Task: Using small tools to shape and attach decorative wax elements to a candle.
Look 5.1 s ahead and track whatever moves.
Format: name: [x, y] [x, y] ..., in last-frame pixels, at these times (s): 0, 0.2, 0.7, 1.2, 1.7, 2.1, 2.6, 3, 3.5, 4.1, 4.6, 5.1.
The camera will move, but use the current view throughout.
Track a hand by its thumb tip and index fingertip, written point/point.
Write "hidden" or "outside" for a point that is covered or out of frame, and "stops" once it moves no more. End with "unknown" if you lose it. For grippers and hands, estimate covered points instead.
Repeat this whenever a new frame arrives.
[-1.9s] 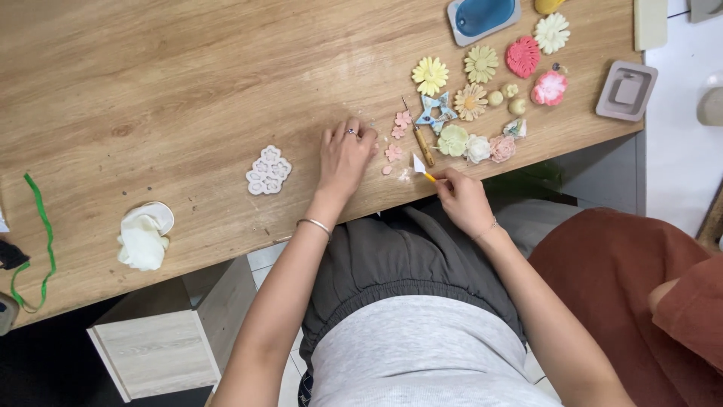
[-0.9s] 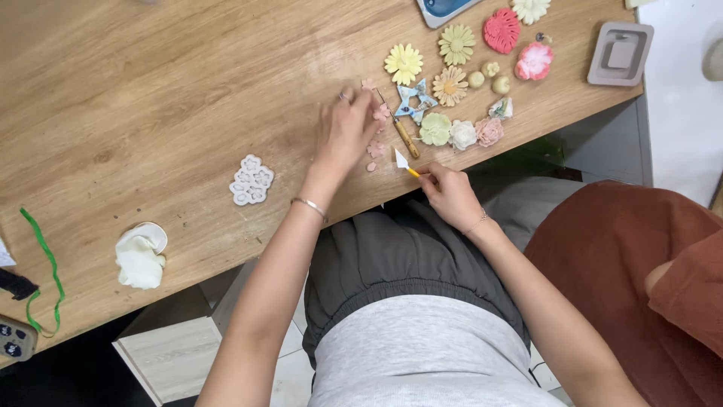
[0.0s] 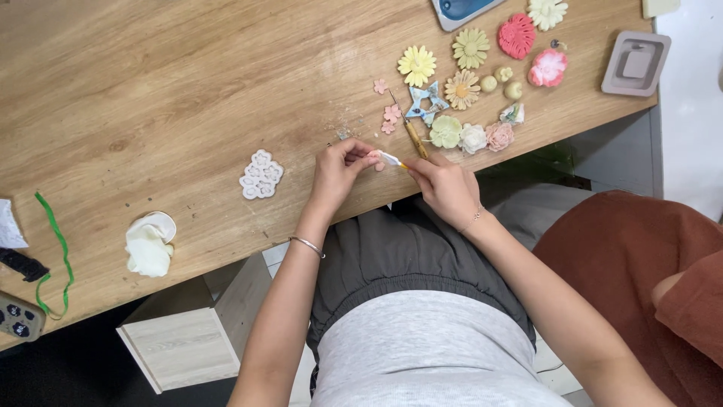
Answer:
small pink wax blossom: [374, 156] [370, 157] [363, 148] [363, 152] [360, 152] [363, 149] [357, 148] [360, 151] [359, 153] [350, 150] hidden hidden
round pink wax petal: [380, 166] [380, 166] [380, 166] [380, 166] [380, 166] [380, 166] [380, 166] [380, 166] [380, 166] [380, 166] [373, 171] [367, 175]
left hand: [374, 157]/[373, 152] [371, 159]/[370, 156] [363, 153]/[359, 147] [362, 156]/[359, 150] [361, 153]/[359, 149] [364, 152]/[362, 146] [358, 152]/[358, 140] [363, 154]/[363, 147] [362, 158]/[355, 142] [346, 154]/[345, 152] [376, 181]/[371, 168] [370, 169]/[367, 155]
right hand: [411, 173]/[406, 164] [408, 172]/[402, 164] [404, 166]/[396, 155] [406, 167]/[394, 156] [402, 166]/[394, 156] [403, 162]/[396, 152] [408, 166]/[399, 153] [407, 165]/[397, 153] [407, 164]/[399, 152] [415, 171]/[412, 164] [417, 171]/[418, 164] [418, 175]/[419, 168]

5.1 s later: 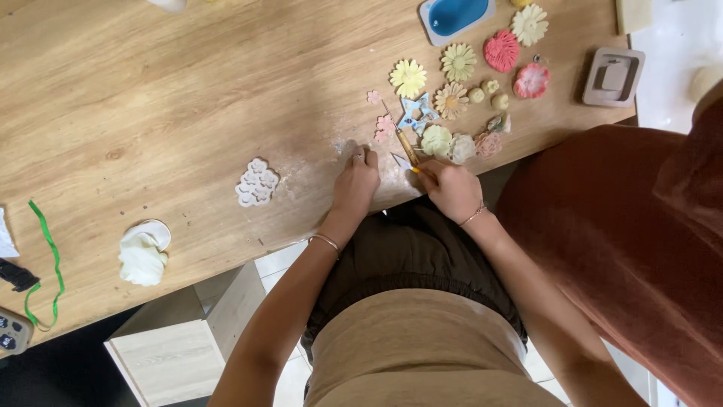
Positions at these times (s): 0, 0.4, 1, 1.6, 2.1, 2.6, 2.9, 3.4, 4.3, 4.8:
yellow-handled craft knife: [413, 170] [396, 143] [393, 112] [381, 124] [375, 86] [362, 113] [391, 123] [448, 158] [413, 125] [420, 115]
small pink wax blossom: [373, 97] [373, 97] [373, 97] [373, 97] [346, 109] [319, 145] hidden hidden hidden hidden
tiny pink wax blossom: [381, 136] [381, 136] [365, 132] [355, 150] hidden hidden hidden hidden hidden hidden
round pink wax petal: [370, 172] [364, 176] [345, 175] [348, 168] [327, 175] hidden hidden hidden hidden hidden
left hand: [370, 167]/[367, 153] [359, 176]/[363, 167] [341, 164]/[351, 164] [339, 154]/[356, 155] [331, 151]/[332, 165] [320, 146]/[344, 141] [341, 138]/[350, 146] [356, 64]/[370, 76] unknown
right hand: [419, 176]/[419, 169] [385, 147]/[394, 134] [389, 129]/[392, 106] [372, 138]/[380, 137] [364, 101]/[374, 91] [353, 137]/[351, 121] [378, 143]/[381, 124] [440, 169]/[437, 163] [412, 134]/[409, 126] [417, 124]/[414, 114]

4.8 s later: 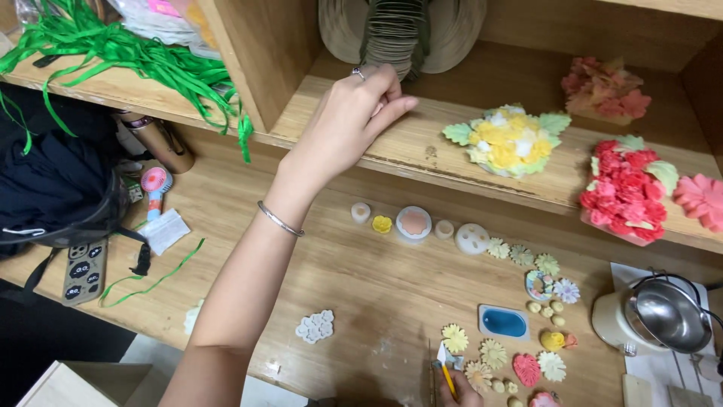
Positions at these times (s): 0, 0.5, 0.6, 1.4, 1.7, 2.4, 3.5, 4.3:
yellow-handled craft knife: [447, 376] [437, 378] [437, 378] [487, 405] outside [460, 366] [349, 221] [468, 313]
wooden-handled needle tool: [445, 376] [445, 376] [445, 376] [445, 376] [441, 374] hidden [301, 372] [351, 374]
pale green wax flower: [478, 379] [478, 379] [478, 379] [478, 379] [478, 379] [468, 370] [351, 215] [358, 226]
left hand: [416, 105]/[388, 103] [397, 87]/[371, 81] [389, 76]/[367, 75] [432, 391]/[422, 378] [442, 365]/[429, 372] [405, 376]/[402, 361] [292, 391]/[288, 385] [348, 382]/[344, 375]
right hand: [442, 381]/[443, 373] [433, 388]/[435, 377] [433, 389]/[436, 376] outside outside [449, 381]/[466, 358] [353, 230]/[357, 211] [448, 330]/[478, 324]

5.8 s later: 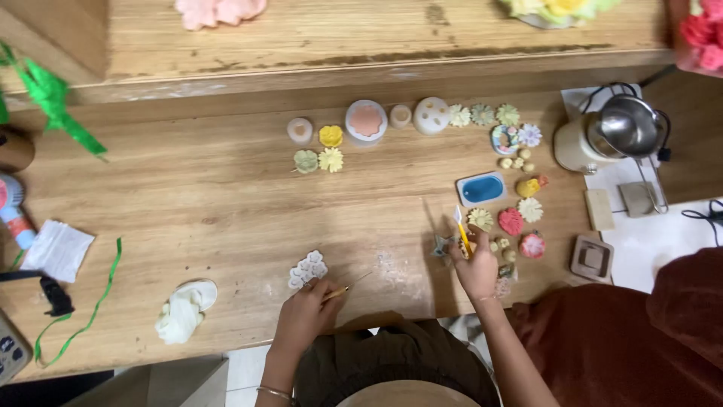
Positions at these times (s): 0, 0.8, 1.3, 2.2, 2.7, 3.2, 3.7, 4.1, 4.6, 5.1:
yellow-handled craft knife: [463, 234] [454, 234] [401, 174] [503, 210] [484, 206] [387, 137] [449, 198] [420, 223] [430, 236] [431, 218]
wooden-handled needle tool: [338, 293] [362, 313] [334, 323] [351, 293] [353, 308] [309, 336] [344, 299] [359, 302] [350, 308] [351, 307]
blue wax star: [441, 246] [455, 247] [397, 185] [370, 150] stops
olive green wax daisy: [480, 219] [480, 219] [480, 219] [486, 219] [473, 214] [384, 146] [399, 144] stops
left hand: [338, 298]/[332, 292] [364, 318]/[358, 311] [334, 332]/[327, 327] [350, 299]/[344, 293] [352, 313]/[346, 307] [313, 338]/[305, 335] [344, 303]/[335, 300] [359, 307]/[349, 302] [351, 313]/[343, 308] [353, 311]/[344, 308]
right hand: [452, 244]/[472, 227] [449, 265]/[453, 230] [388, 197]/[403, 173] [489, 223]/[508, 220] [469, 226]/[491, 204] [380, 157]/[391, 128] [454, 207]/[456, 199] [431, 227]/[424, 221] [445, 244]/[437, 234] [444, 224]/[439, 218]

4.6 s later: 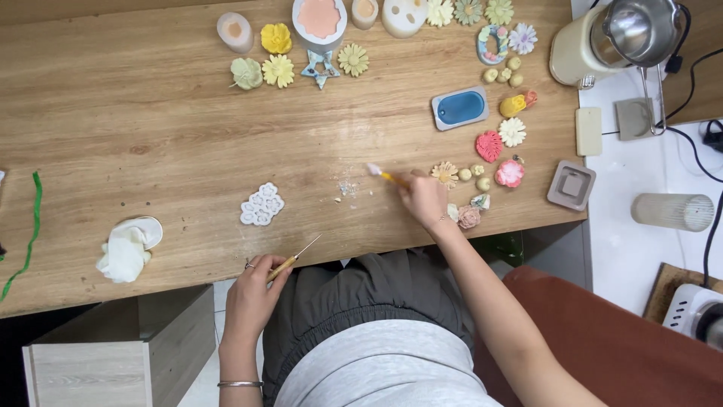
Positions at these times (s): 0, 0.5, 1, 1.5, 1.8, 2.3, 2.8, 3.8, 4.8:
yellow-handled craft knife: [386, 176] [388, 156] [408, 175] [415, 201] [377, 205] [368, 211] [373, 224] [399, 231] [394, 70]
wooden-handled needle tool: [287, 263] [288, 262] [285, 262] [283, 261] [282, 259] [266, 260] [261, 256] [257, 253] [294, 271]
white wax rose: [452, 213] [452, 213] [452, 213] [452, 213] [452, 213] [452, 213] [452, 213] [452, 213] [395, 78]
left hand: [287, 269]/[280, 264] [288, 267]/[281, 263] [287, 266]/[280, 262] [286, 267]/[278, 262] [282, 265]/[275, 259] [266, 266]/[260, 260] [258, 262]/[254, 254] [256, 259]/[252, 251] [298, 276]/[289, 271]
right hand: [402, 186]/[395, 174] [402, 163]/[397, 156] [418, 185]/[417, 181] [425, 213]/[423, 205] [395, 221]/[388, 209] [384, 229]/[378, 218] [377, 253]/[379, 234] [399, 245]/[399, 230] [395, 88]/[405, 60]

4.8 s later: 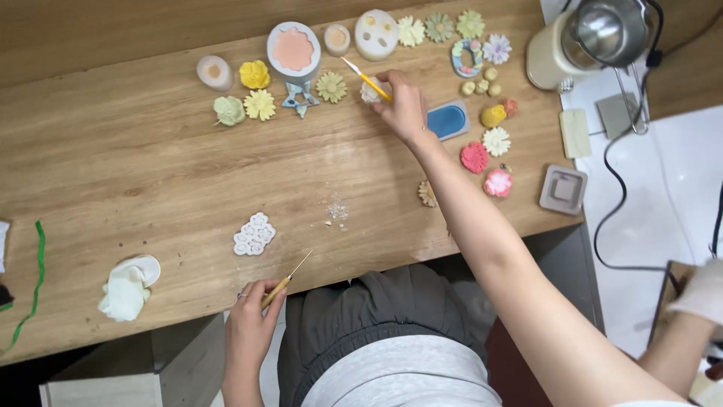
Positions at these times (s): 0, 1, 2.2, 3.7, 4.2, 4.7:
yellow-handled craft knife: [371, 84] [422, 185] [471, 110] [442, 55] [455, 31] [478, 172]
wooden-handled needle tool: [281, 286] [304, 247] [288, 265] [310, 265] [300, 275] [315, 262]
white wax rose: [371, 92] [359, 75] stops
peach wax daisy: [428, 193] [425, 190] [390, 72] stops
small cream wax ball: [447, 186] [447, 186] [447, 186] [442, 68] [434, 52] [434, 52]
lumpy cream wax bud: [460, 181] [460, 181] [460, 181] hidden [448, 56] [448, 61]
left hand: [284, 290]/[276, 286] [304, 253]/[296, 249] [289, 269]/[283, 266] [310, 270]/[301, 268] [303, 279]/[296, 277] [316, 267]/[307, 263]
right hand: [373, 100]/[381, 73] [417, 206]/[433, 174] [458, 124]/[466, 114] [441, 77]/[448, 57] [447, 59]/[456, 28] [468, 185]/[481, 175]

